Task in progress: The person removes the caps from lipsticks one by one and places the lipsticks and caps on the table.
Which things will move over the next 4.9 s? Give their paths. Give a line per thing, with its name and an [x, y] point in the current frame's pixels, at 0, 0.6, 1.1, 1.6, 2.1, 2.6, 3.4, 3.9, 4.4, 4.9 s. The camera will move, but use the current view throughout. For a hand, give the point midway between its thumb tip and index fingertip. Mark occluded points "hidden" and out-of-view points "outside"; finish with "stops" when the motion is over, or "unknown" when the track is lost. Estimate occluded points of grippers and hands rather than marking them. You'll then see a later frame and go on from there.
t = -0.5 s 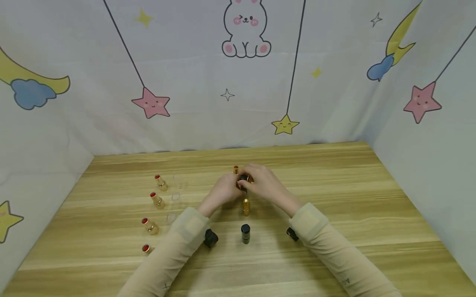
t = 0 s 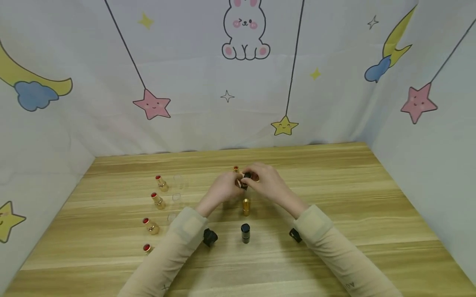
black lipstick with pink tip: [243, 185] [239, 182] [235, 180] [235, 180] [235, 180] [235, 180] [230, 183] [234, 184] [236, 187] [237, 188]
black lipstick cap: [247, 177] [251, 176] [249, 177] [249, 176] [251, 176] [258, 174] [263, 176] [263, 179] [262, 184] [260, 187]
left hand: [240, 187] [236, 186] [232, 184] [231, 182] [230, 182] [229, 184] [228, 187] [231, 188] stops
right hand: [238, 177] [245, 175] [245, 175] [245, 174] [247, 174] [253, 172] [257, 175] [257, 177] [254, 182] [252, 187]

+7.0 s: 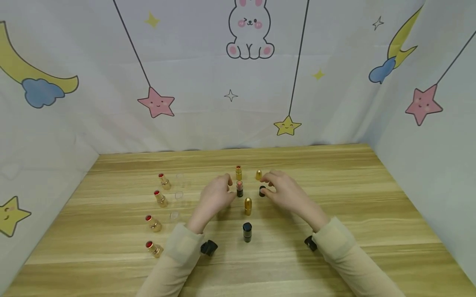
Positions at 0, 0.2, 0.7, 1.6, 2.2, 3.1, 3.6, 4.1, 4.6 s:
gold lipstick: [248, 210] [248, 210] [248, 210] [246, 207] [246, 206] [244, 202] stops
gold lipstick cap: [248, 202] [248, 202] [248, 202] [249, 200] [251, 199] [254, 197] stops
left hand: [229, 190] [228, 194] [240, 204] [247, 207] [246, 208] [242, 203] stops
right hand: [256, 186] [254, 186] [243, 197] [239, 201] [240, 200] [248, 195] [251, 193] stops

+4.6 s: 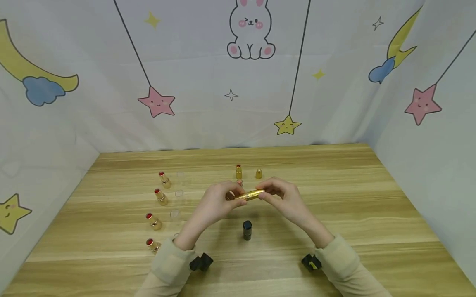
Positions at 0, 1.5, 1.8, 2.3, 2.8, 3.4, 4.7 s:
gold lipstick cap: [256, 194] [259, 192] [261, 191] [268, 189] [270, 193] [266, 199] hidden
right hand: [253, 191] [257, 190] [259, 188] [265, 186] [265, 188] [259, 197] unknown

